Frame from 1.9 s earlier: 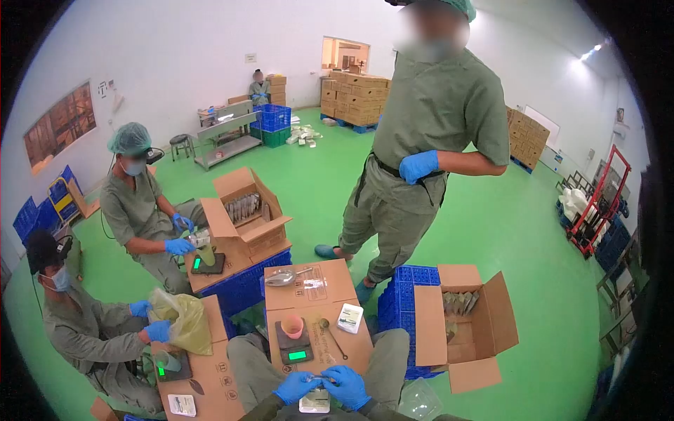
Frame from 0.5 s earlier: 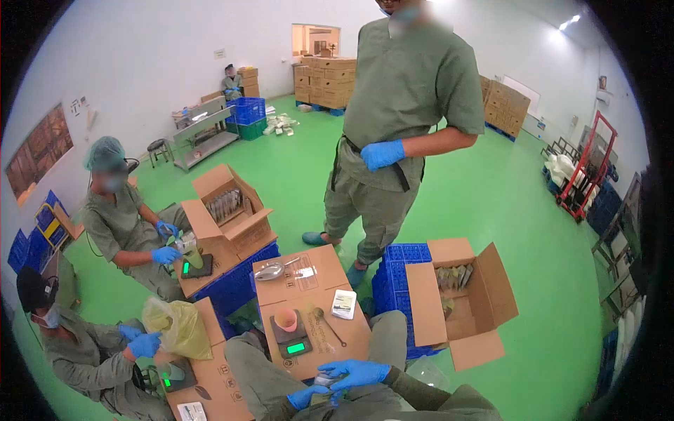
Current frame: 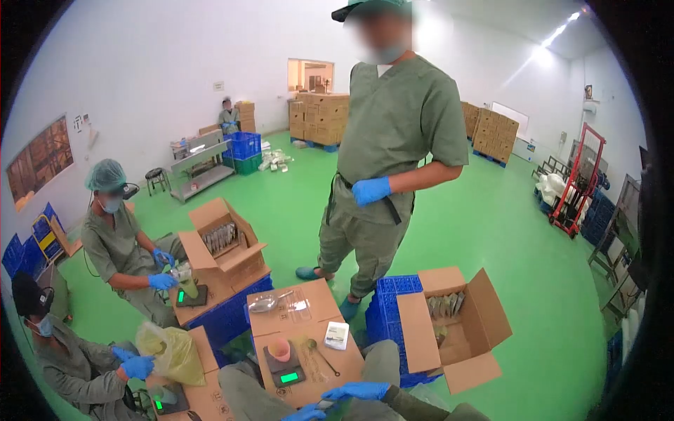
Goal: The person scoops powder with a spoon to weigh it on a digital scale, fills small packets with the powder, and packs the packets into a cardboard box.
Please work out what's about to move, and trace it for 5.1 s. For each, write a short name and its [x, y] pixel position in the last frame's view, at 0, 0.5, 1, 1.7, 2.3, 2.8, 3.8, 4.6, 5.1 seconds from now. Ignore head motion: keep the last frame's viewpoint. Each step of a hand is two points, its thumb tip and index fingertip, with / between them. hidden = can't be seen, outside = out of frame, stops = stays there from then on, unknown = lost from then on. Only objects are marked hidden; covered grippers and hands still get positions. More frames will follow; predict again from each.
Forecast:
small white and silver packet: [325, 404] [330, 409] [331, 404] [323, 406] [304, 391] [291, 389] [313, 390] [291, 389] [290, 388]
left hand: [328, 407]/[331, 395] [331, 420]/[328, 405] [333, 414]/[329, 403] [331, 417]/[323, 401] [312, 404]/[301, 386] [299, 398]/[290, 389] [317, 396]/[312, 393] [297, 394]/[289, 388] [298, 395]/[290, 390]
right hand: [337, 393]/[324, 395] [332, 409]/[326, 408] [333, 401]/[325, 403] [325, 407]/[326, 402] [304, 382]/[297, 374] outside [170, 371]/[174, 369] [189, 363]/[192, 357] [171, 366]/[166, 357]

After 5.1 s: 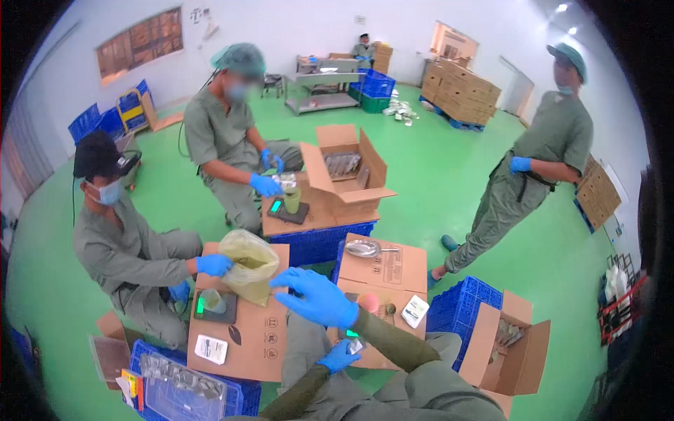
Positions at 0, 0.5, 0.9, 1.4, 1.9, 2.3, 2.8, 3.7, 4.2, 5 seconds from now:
small white and silver packet: [355, 345] [346, 341] [343, 340] [360, 354] [365, 362] [369, 358] [372, 359] [359, 343] [369, 345] [367, 345]
long-handled metal measuring spoon: [392, 316] [392, 316] [392, 316] [392, 316] [392, 316] [392, 316] [392, 316] [400, 312] [272, 262] [268, 270]
left hand: [360, 356]/[352, 347] [353, 350]/[346, 345] [350, 350]/[347, 345] [362, 364]/[358, 344] [366, 373]/[361, 354] [371, 368]/[368, 345] [373, 370]/[372, 350] [364, 353]/[358, 336] [372, 355]/[367, 343] [371, 356]/[365, 343]
right hand: [281, 301]/[276, 286] outside [534, 409]/[516, 406] [394, 362]/[392, 355] [377, 365]/[375, 363] [380, 360]/[374, 359] [374, 364]/[374, 359] [404, 324]/[405, 326] [286, 263]/[290, 263] [271, 268]/[274, 269]

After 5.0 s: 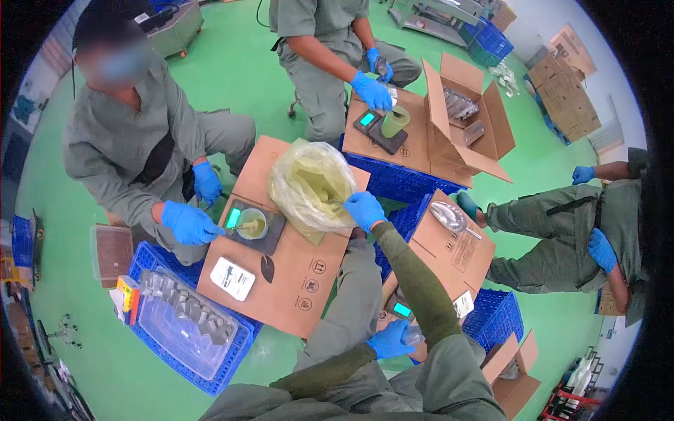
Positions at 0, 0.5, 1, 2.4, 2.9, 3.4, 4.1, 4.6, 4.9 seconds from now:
small white and silver packet: [412, 335] [408, 333] [406, 332] [407, 337] [408, 338] [406, 342] [408, 344] [434, 335] [433, 326]
long-handled metal measuring spoon: [339, 203] [339, 198] [339, 195] [351, 202] [386, 211] [452, 276] [458, 305] stops
left hand: [411, 349]/[409, 330] [410, 345]/[402, 334] [406, 344]/[403, 330] [405, 347]/[407, 330] [409, 351]/[408, 330] [405, 356]/[404, 334] [406, 359]/[407, 337] [433, 347]/[437, 321] [432, 339]/[436, 313]
right hand: [346, 204]/[348, 205] [352, 202]/[353, 204] [353, 202]/[352, 202] [366, 207]/[366, 209] [401, 219]/[399, 223] [463, 286]/[459, 286] [462, 312]/[462, 313] [461, 317]/[462, 315] [463, 317]/[466, 317]

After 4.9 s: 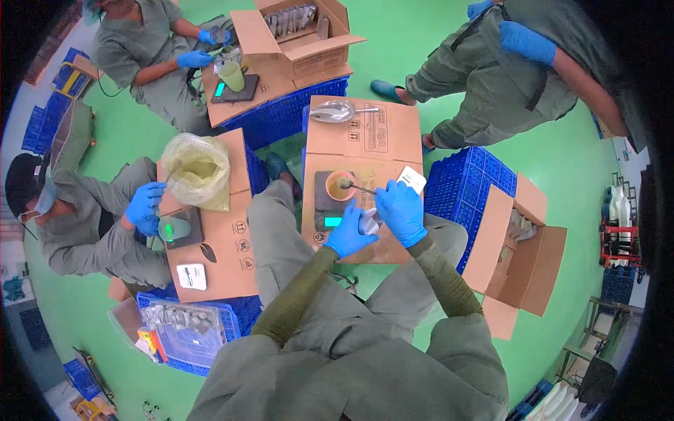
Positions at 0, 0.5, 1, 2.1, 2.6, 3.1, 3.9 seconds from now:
small white and silver packet: [369, 222] [363, 225] [348, 254] [354, 263] [359, 261] [365, 258] [357, 258]
long-handled metal measuring spoon: [360, 188] [360, 187] [361, 188] [361, 193] [309, 173] [204, 169] [208, 170]
left hand: [375, 236]/[364, 208] [372, 235]/[362, 208] [356, 269]/[344, 236] [359, 280]/[349, 257] [363, 276]/[356, 259] [369, 273]/[363, 255] [360, 275]/[355, 253]
right hand: [380, 197]/[384, 195] [377, 201]/[384, 202] [375, 201]/[380, 200] [374, 207]/[381, 207] [329, 183]/[336, 182] [211, 167]/[215, 165] [216, 167]/[224, 165]

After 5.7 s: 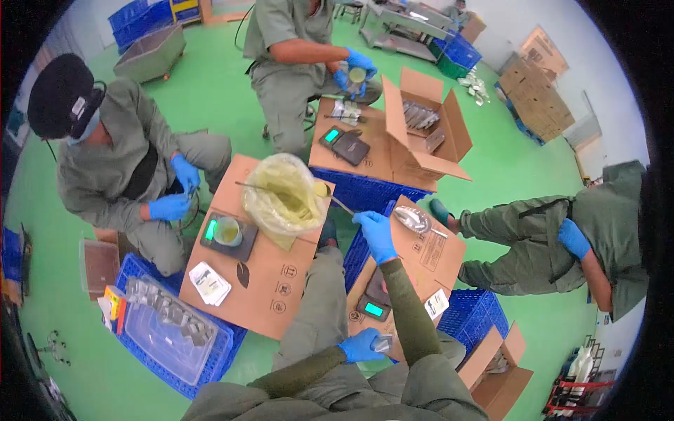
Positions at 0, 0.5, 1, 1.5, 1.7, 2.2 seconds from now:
long-handled metal measuring spoon: [339, 203] [421, 272] [418, 301] [423, 300] [425, 295] [410, 278]
right hand: [357, 217]/[354, 218] [436, 292]/[431, 292] [427, 311]/[427, 313] [430, 313]/[434, 316] [434, 309]/[436, 313] [422, 296]/[426, 295]

